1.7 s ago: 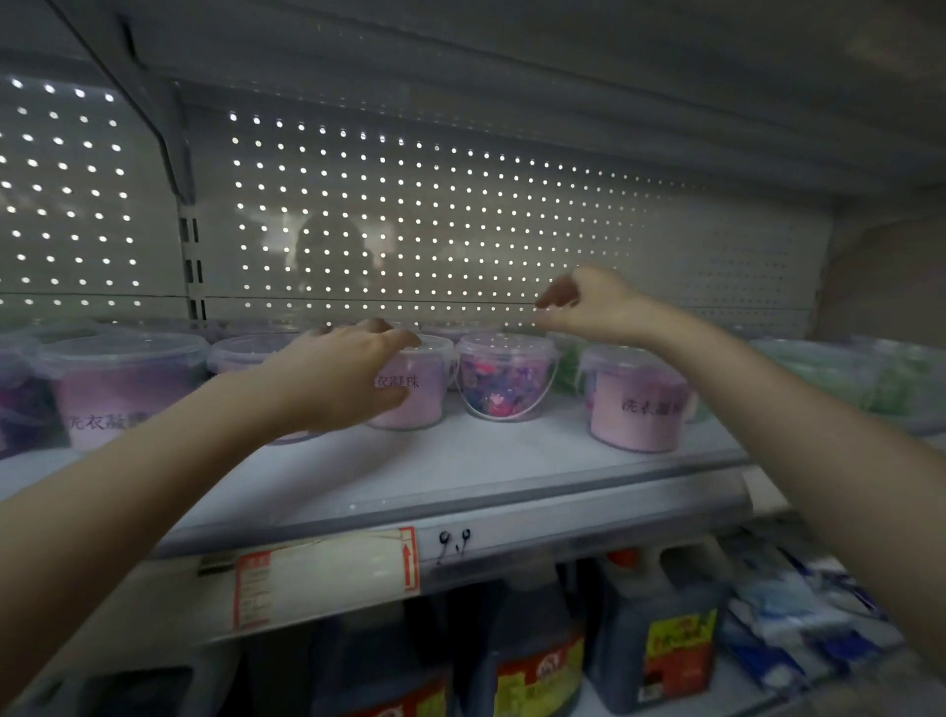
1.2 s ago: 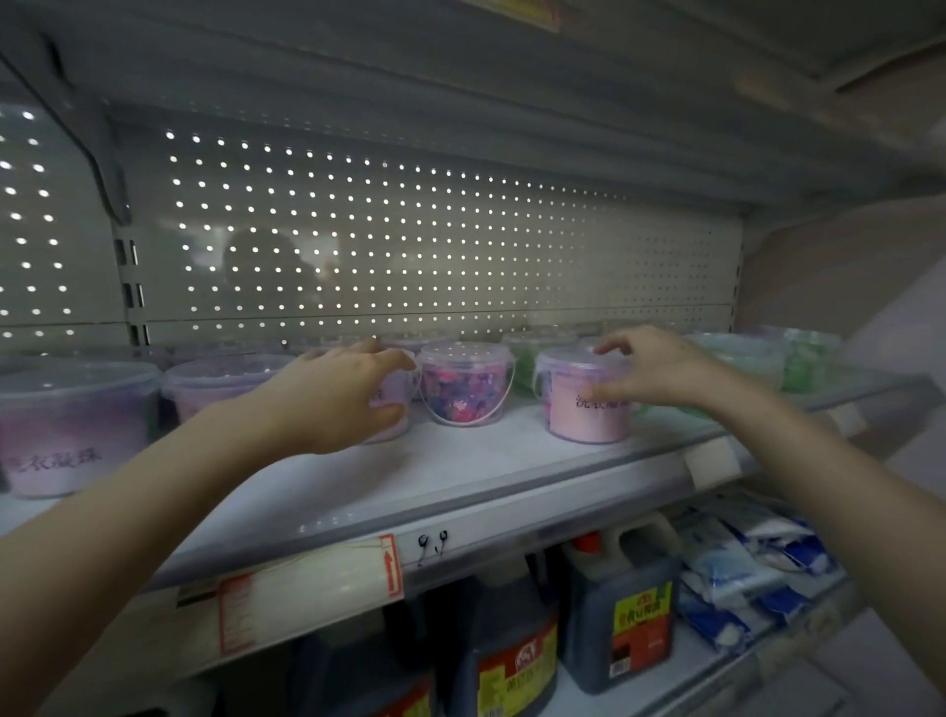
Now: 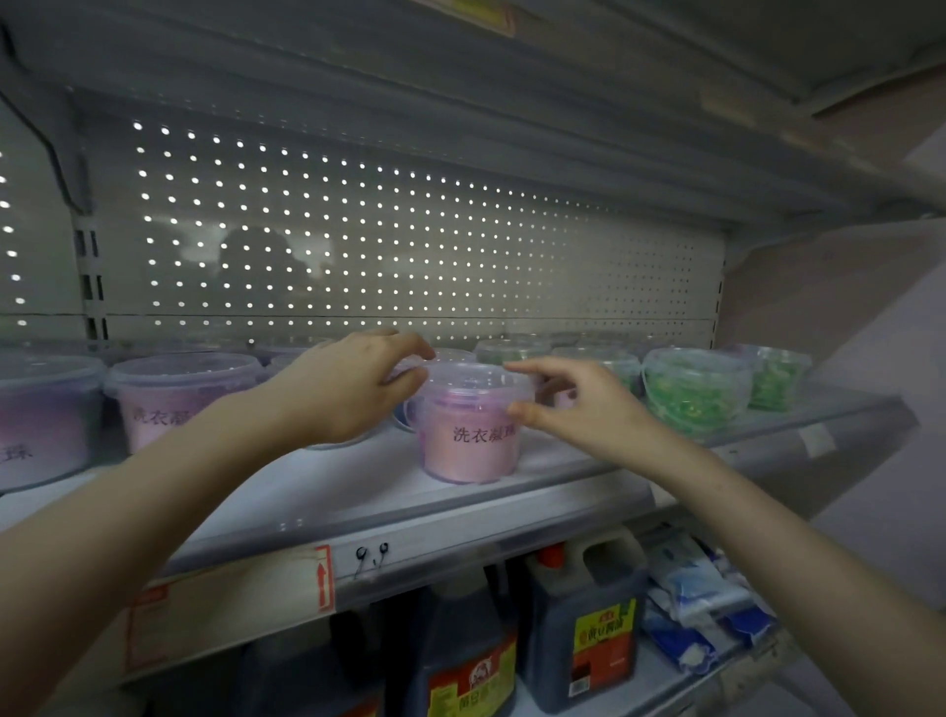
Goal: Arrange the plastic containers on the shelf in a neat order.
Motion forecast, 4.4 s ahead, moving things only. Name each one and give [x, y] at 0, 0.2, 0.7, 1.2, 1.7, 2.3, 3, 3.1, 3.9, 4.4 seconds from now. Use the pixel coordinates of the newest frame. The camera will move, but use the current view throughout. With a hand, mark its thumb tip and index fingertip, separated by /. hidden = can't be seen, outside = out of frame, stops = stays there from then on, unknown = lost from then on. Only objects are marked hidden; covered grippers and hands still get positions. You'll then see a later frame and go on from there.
pink-labelled tub of purple laundry pods: [471, 423] [492, 419] [499, 415] [498, 410] [511, 418] [517, 418] [529, 416] [530, 413] [561, 412] [569, 408]
clear handled tub of green laundry pods: [695, 389] [695, 389] [695, 389] [695, 389] [695, 389] [695, 389] [686, 392] [680, 389] [621, 395] [621, 395]
clear tub of green laundry pods: [511, 356] [511, 356] [505, 366] [476, 351] [511, 353] hidden hidden hidden hidden hidden
pink-labelled tub of green laundry pods: [596, 373] [596, 373] [596, 373] [596, 373] [601, 383] [532, 381] [532, 363] stops
left hand: [425, 362]/[436, 349] [474, 378]/[458, 374] [466, 421]/[464, 375] [470, 418]/[465, 372] [483, 415]/[476, 373] [491, 415]/[485, 365] [506, 412]/[500, 372] [506, 410]/[503, 369] [588, 399]/[553, 359] [616, 399]/[574, 366]
right hand: [499, 409]/[493, 361] [549, 363]/[549, 331] [528, 361]/[508, 351] [495, 353]/[486, 347] [584, 388]/[580, 353] [519, 369]/[509, 356] [669, 398]/[681, 354] [668, 397]/[680, 361] [655, 336]/[646, 327] [629, 372]/[616, 352]

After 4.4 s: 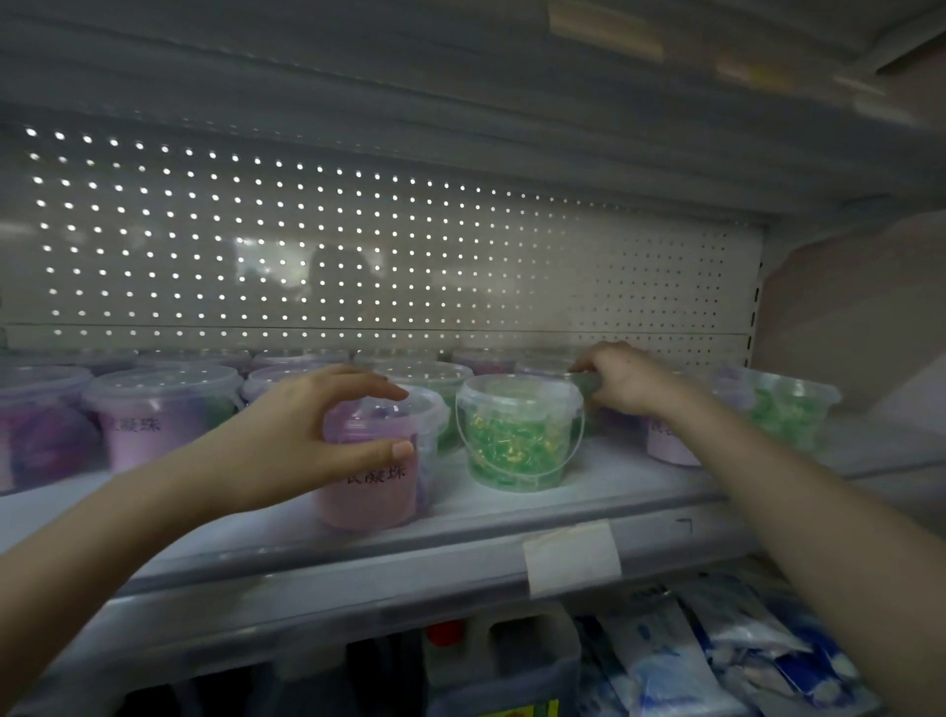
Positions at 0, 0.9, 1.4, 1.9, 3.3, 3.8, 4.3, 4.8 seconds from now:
clear handled tub of green laundry pods: [519, 432] [519, 432] [519, 432] [519, 444] [517, 448] [525, 460] stops
second pink-labelled tub of purple laundry pods: [692, 420] [690, 424] [640, 429] [638, 423] [638, 423] [653, 431] stops
clear tub of green laundry pods: [788, 409] [788, 409] [788, 409] [788, 409] [788, 409] [749, 414] [651, 384] [650, 371]
left hand: [406, 454]/[418, 398] [432, 433]/[429, 396] [539, 390]/[532, 377] [547, 398]/[538, 383] [571, 388]/[565, 385] [634, 410]/[646, 398] [633, 410]/[649, 393] [607, 407]/[643, 389]
right hand: [579, 401]/[569, 375] [665, 429]/[674, 398] [626, 417]/[626, 394] [669, 343]/[669, 337] [658, 380]/[654, 354] [725, 407]/[724, 380] [658, 383]/[658, 361] [669, 366]/[656, 339]

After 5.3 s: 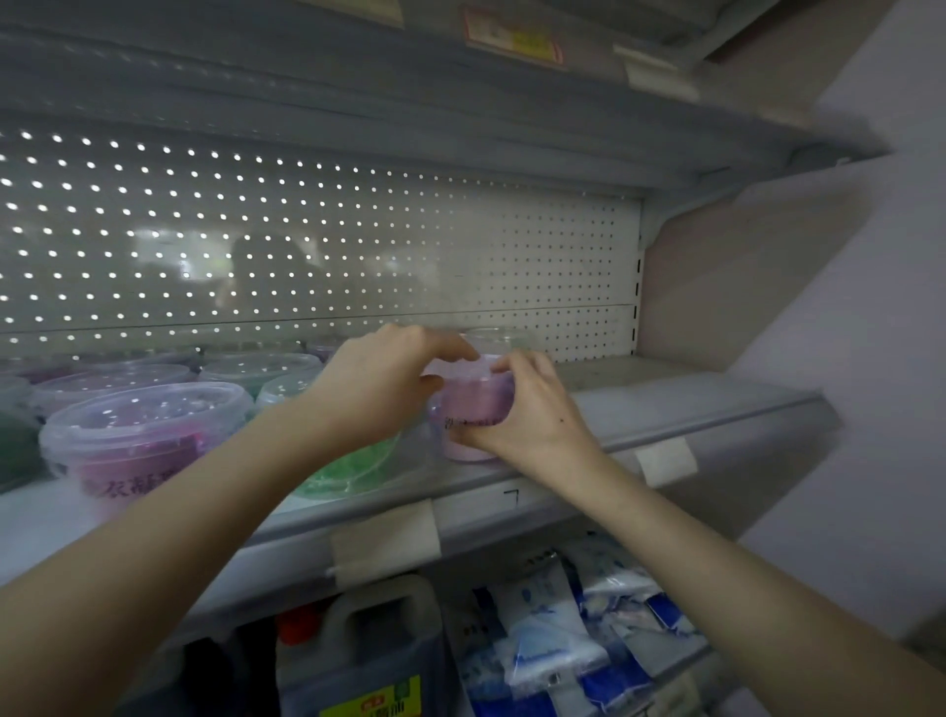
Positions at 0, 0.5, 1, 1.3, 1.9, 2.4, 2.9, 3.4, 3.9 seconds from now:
clear handled tub of green laundry pods: [340, 451] [340, 440] [350, 438] [365, 432] [454, 425] [403, 425] [379, 424] stops
second pink-labelled tub of purple laundry pods: [473, 409] [557, 395] [549, 372] [542, 369] [554, 360] stops
clear tub of pink and blue laundry pods: [458, 349] [458, 349] [458, 349] [458, 349] [458, 349] [458, 349] [464, 372] stops
left hand: [438, 374]/[478, 350] [413, 390]/[421, 368] [390, 415]/[385, 380] [395, 415]/[396, 382] [477, 413]/[476, 391] [386, 411]/[400, 380] [360, 403]/[380, 368] [360, 406]/[377, 371] [341, 414]/[355, 354]
right hand: [443, 430]/[485, 367] [541, 408]/[579, 359] [541, 385]/[566, 348] [538, 376]/[558, 335] [426, 467]/[471, 351] [472, 428]/[469, 349] [468, 373]/[445, 344] [475, 373]/[450, 347] [455, 371]/[424, 324]

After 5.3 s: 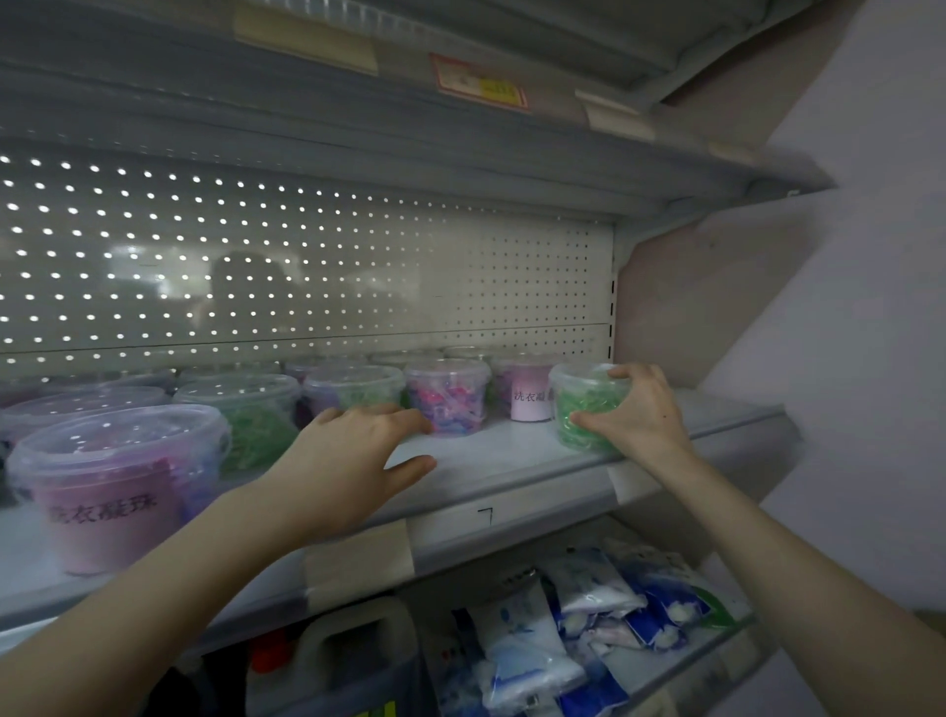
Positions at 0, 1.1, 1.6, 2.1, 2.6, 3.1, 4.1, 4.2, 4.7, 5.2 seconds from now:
pink-labelled tub of purple laundry pods: [121, 488] [121, 488] [121, 488] [121, 488] [121, 488] [173, 477] [475, 413] [512, 407] [606, 394] [602, 385]
clear handled tub of green laundry pods: [590, 407] [566, 380] [550, 359] hidden hidden hidden hidden hidden hidden hidden
left hand: [440, 450]/[438, 417] [463, 418]/[457, 402] [440, 413]/[430, 393] [420, 410]/[414, 391] [229, 414]/[240, 374] [19, 490]/[44, 414] [383, 467]/[391, 372] [420, 462]/[429, 394] [542, 448]/[535, 412] [604, 438]/[569, 409]
right hand: [572, 415]/[608, 371] [574, 380]/[568, 361] [568, 357]/[562, 359] [560, 370]/[547, 351] [361, 413]/[362, 366] [58, 539]/[156, 401] [423, 439]/[485, 366] [475, 429]/[529, 364] [593, 404]/[635, 360] [597, 390]/[633, 357]

